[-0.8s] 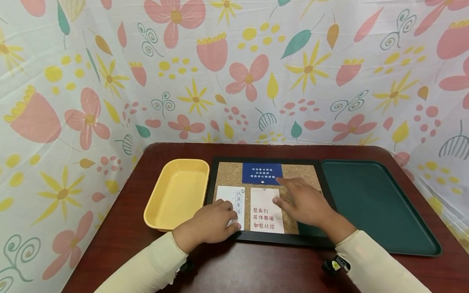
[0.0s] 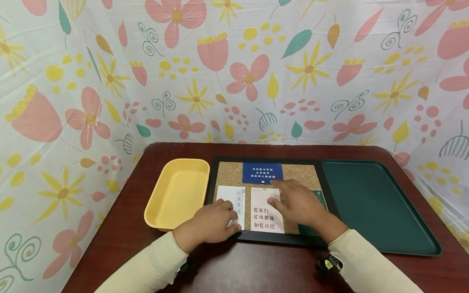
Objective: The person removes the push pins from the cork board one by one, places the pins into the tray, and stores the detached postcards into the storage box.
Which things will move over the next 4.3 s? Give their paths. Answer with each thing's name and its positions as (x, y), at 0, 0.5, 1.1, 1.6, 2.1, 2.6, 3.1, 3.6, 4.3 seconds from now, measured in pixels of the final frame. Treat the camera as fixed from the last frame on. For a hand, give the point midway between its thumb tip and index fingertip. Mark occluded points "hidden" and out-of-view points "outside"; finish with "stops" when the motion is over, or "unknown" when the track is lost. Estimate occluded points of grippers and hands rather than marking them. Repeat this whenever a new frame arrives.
right hand: (277, 191) (274, 191) (270, 191) (267, 191) (264, 193) (263, 193) (261, 193) (258, 193) (256, 193)

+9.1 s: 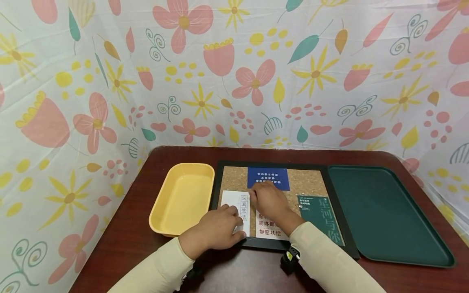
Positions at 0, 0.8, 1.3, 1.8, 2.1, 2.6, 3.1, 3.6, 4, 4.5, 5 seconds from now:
right hand: (260, 195) (265, 190) (269, 191) (274, 191) (277, 191) (279, 191) (285, 192) (290, 192) (295, 193) (300, 192) (304, 193)

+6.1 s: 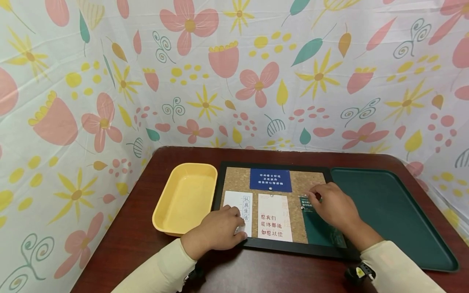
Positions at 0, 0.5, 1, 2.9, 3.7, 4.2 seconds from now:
right hand: (316, 196) (321, 197) (325, 197) (341, 199) (347, 200) (349, 201)

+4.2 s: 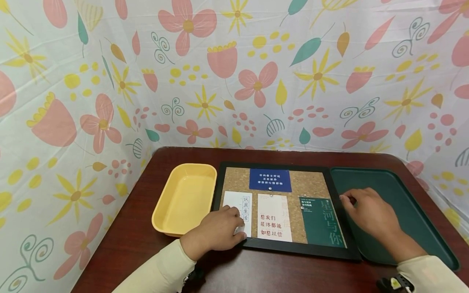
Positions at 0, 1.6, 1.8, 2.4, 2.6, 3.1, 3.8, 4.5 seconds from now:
right hand: (349, 200) (362, 202) (363, 202) (363, 202) (363, 202) (360, 204) (351, 205) (345, 205)

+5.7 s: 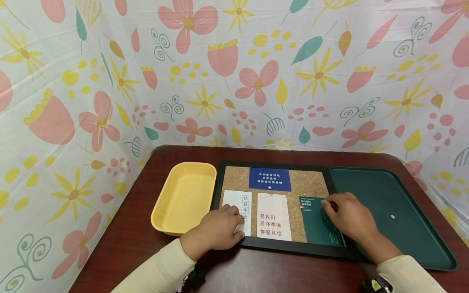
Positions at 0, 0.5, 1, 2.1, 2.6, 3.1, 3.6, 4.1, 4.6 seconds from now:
right hand: (331, 204) (325, 204) (320, 204) (309, 206) (304, 207) (297, 208) (292, 209) (287, 209) (282, 212)

